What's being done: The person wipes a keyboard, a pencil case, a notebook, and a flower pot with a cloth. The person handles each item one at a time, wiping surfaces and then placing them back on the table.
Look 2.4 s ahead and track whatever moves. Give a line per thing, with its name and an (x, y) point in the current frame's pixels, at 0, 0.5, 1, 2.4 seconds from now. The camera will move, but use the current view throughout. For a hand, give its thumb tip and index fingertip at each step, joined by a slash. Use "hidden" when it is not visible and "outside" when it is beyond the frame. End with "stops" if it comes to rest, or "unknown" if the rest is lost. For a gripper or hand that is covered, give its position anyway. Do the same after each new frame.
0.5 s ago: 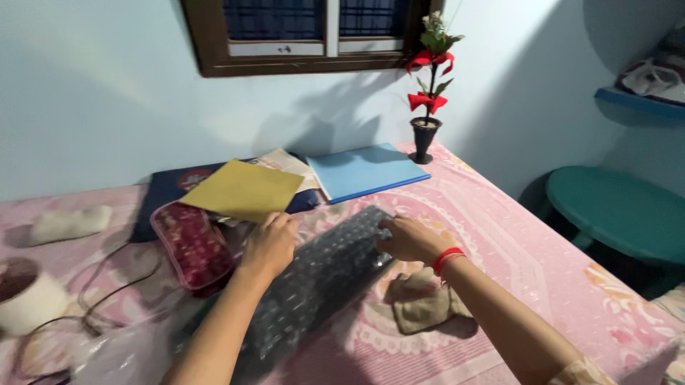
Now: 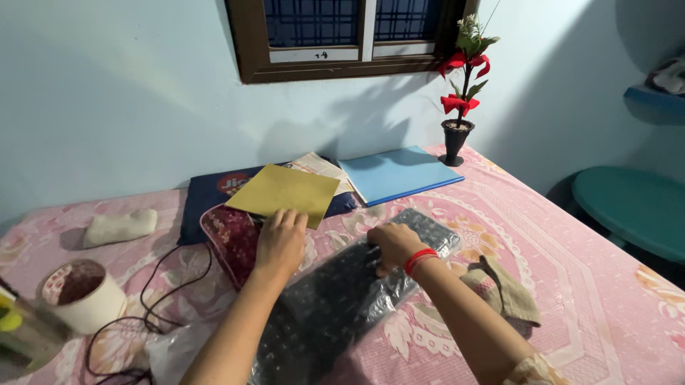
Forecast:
black keyboard in plastic wrap: (337, 294) (334, 291) (311, 318) (311, 318)
yellow-gold envelope: (284, 194) (300, 177) (359, 205) (358, 184)
folded newspaper: (318, 171) (318, 171) (318, 171) (286, 186)
left hand: (300, 238)/(302, 217) (293, 194)/(306, 180) (312, 234)/(332, 220) (269, 220)/(271, 210)
right hand: (383, 275)/(373, 245) (382, 280)/(371, 247) (424, 196)/(379, 202) (390, 204)/(379, 207)

